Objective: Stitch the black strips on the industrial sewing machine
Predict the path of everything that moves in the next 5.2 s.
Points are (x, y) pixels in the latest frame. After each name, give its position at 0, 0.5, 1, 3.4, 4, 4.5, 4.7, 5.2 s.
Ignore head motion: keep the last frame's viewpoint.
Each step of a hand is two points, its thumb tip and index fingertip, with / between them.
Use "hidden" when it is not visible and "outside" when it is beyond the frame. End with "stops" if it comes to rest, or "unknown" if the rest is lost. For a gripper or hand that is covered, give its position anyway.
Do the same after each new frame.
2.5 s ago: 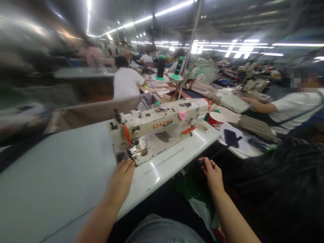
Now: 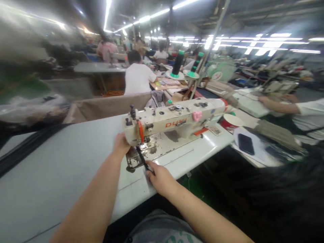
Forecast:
black strip: (143, 161) (143, 158) (142, 156) (137, 148) (140, 153) (149, 172) (149, 173) (146, 165)
small dark thread snips: hidden (147, 167) (130, 169) hidden hidden hidden hidden hidden
right hand: (148, 172)/(145, 162) (145, 172)/(144, 165) (126, 166)/(126, 175) (146, 168)/(143, 158) (148, 171)/(144, 159) (158, 155)/(155, 157) (160, 150)/(159, 155) (163, 159)/(159, 160)

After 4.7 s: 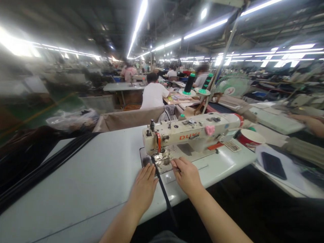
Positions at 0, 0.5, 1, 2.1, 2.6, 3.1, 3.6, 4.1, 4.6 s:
black strip: (161, 186) (159, 176) (157, 169) hidden hidden hidden (141, 137) (135, 140) (133, 148)
left hand: (156, 178)/(156, 167) (155, 177)/(157, 165) (154, 176)/(157, 166) (154, 171)/(154, 162) (154, 171)/(153, 161) (150, 153)/(154, 149) (149, 156)/(151, 155) (147, 158)/(148, 158) (151, 165)/(152, 163)
right hand: (173, 161)/(172, 167) (176, 172)/(172, 173) (176, 172)/(171, 171) (173, 171)/(170, 170) (172, 171)/(170, 169) (174, 173)/(171, 172) stops

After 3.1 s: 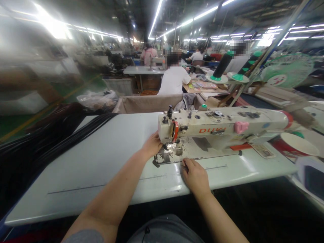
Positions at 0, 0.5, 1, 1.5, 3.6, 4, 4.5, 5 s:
black strip: hidden (156, 124) (150, 126) (147, 134) (168, 176) (166, 177) (165, 177) (169, 179)
left hand: (163, 141)/(167, 137) (161, 144)/(164, 143) (160, 146)/(161, 146) (163, 153)/(164, 151) (172, 171)/(172, 166) (168, 172)/(169, 166) (168, 168)/(168, 163) (169, 167)/(169, 163)
right hand: (186, 166)/(183, 164) (186, 165)/(183, 163) (186, 166)/(183, 164) (186, 167)/(183, 164) outside outside outside (304, 237)/(292, 238)

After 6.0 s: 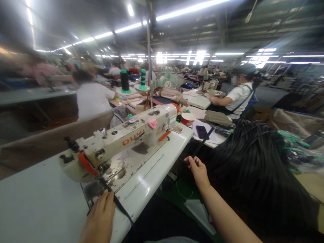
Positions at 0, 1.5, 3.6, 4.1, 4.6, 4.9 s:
black strip: (120, 205) (103, 184) hidden hidden (51, 174) (13, 209)
black strip: (202, 143) (129, 183) (110, 192) (107, 190) (103, 190) (101, 190)
small dark thread snips: (196, 162) hidden hidden hidden (111, 205) (87, 213)
right hand: (189, 156)/(186, 161) (136, 195)/(133, 189) (120, 205)/(114, 196) (119, 204)/(114, 195) (103, 213)/(103, 212) (81, 217)/(84, 229)

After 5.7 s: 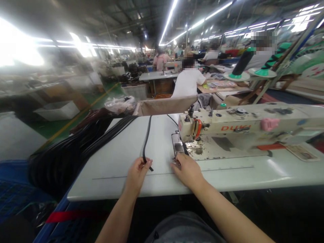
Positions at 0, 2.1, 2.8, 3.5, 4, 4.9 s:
small dark thread snips: (175, 161) hidden hidden hidden hidden (195, 173)
left hand: (151, 161)/(149, 160) (153, 159)/(154, 155) (185, 166)/(186, 156) (185, 166)/(187, 156) (186, 165)/(187, 155) (186, 157)/(186, 150)
right hand: (173, 162)/(176, 162) (190, 170)/(189, 157) (189, 171)/(190, 159) (189, 171)/(190, 159) (190, 172)/(190, 159) (195, 172)/(190, 167)

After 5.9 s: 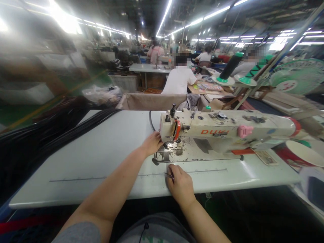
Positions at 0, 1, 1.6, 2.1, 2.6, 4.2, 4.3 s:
black strip: (151, 122) (147, 129) (150, 131) (144, 145) (132, 152) (165, 172) (165, 173)
small dark thread snips: (171, 175) (173, 175) (178, 173) (182, 176) (236, 209) hidden hidden
left hand: (164, 141)/(166, 138) (161, 150)/(163, 149) (169, 158)/(167, 153) (164, 174)/(168, 156) (169, 171)/(173, 163) (166, 170)/(166, 163) (166, 170)/(166, 162)
right hand: (173, 173)/(168, 170) (173, 172)/(169, 169) (176, 171)/(171, 167) (177, 169)/(172, 170) (228, 196)/(216, 196) outside outside

